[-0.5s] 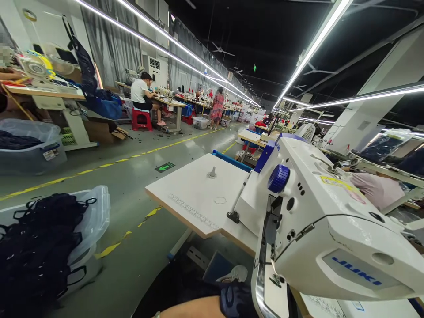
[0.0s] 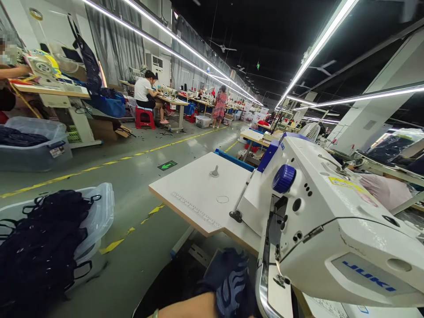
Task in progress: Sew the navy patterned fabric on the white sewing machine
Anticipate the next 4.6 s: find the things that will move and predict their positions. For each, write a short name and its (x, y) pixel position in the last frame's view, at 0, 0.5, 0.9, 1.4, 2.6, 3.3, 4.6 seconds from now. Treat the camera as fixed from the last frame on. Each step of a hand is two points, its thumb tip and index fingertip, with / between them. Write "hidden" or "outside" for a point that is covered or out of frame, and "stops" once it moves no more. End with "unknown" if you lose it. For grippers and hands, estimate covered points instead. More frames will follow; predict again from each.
navy patterned fabric garment: (239, 303) (246, 305) (270, 317) outside outside stops

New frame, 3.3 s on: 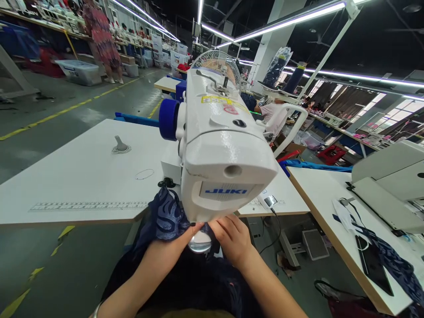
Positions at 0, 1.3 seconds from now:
right hand: (217, 226)/(208, 222) (215, 213)/(213, 212)

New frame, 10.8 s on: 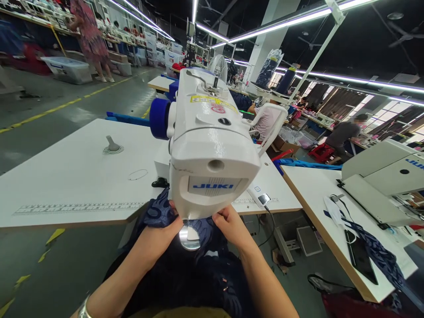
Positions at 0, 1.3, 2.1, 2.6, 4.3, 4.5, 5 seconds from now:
navy patterned fabric garment: (191, 261) (171, 271) (167, 284) (174, 286) (191, 260) (174, 264) (185, 266)
left hand: (184, 207)/(184, 211) (124, 232)/(127, 222) (147, 253)/(133, 279) (195, 313)/outside (191, 219)/(188, 214) (191, 222)/(190, 216) (190, 220)/(187, 218)
right hand: (213, 216)/(211, 211) (206, 217)/(204, 212) (231, 292)/(224, 299) (187, 283)/(179, 267) (222, 179)/(223, 179) (228, 181)/(226, 186) (209, 219)/(210, 216)

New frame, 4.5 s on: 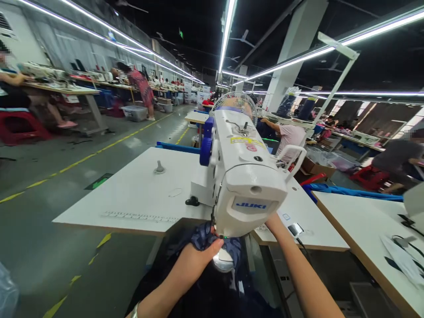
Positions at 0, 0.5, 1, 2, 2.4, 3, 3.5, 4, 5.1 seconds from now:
navy patterned fabric garment: (209, 278) (218, 283) (220, 283) (220, 284) (222, 282) (221, 282) (221, 283) (221, 283) (203, 257)
left hand: (223, 238)/(221, 233) (222, 237)/(218, 235) (224, 238)/(219, 237) (225, 232)/(220, 234) (223, 230)/(219, 230) (218, 228)/(217, 226) (220, 228)/(220, 223) (218, 227)/(218, 220) (198, 236)/(196, 242)
right hand: (254, 202)/(252, 207) (240, 237)/(240, 236) (232, 241)/(231, 242) (230, 233)/(233, 224) (238, 235)/(236, 232) (240, 239)/(239, 233) (241, 239)/(239, 234) (241, 239)/(239, 233) (234, 239)/(233, 230)

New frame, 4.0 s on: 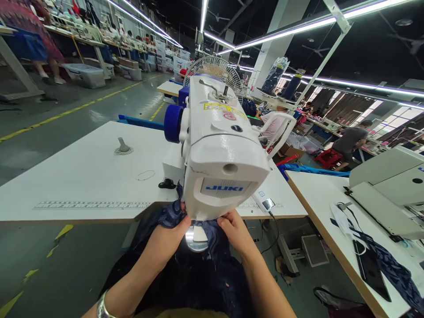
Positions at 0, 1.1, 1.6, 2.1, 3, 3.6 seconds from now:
navy patterned fabric garment: (193, 265) (175, 243) (176, 253) (162, 296) (196, 268) (198, 266)
left hand: (192, 211)/(193, 204) (167, 223)/(167, 229) (176, 240)/(175, 242) (181, 263)/(190, 294) (192, 224)/(185, 222) (199, 220)/(193, 218)

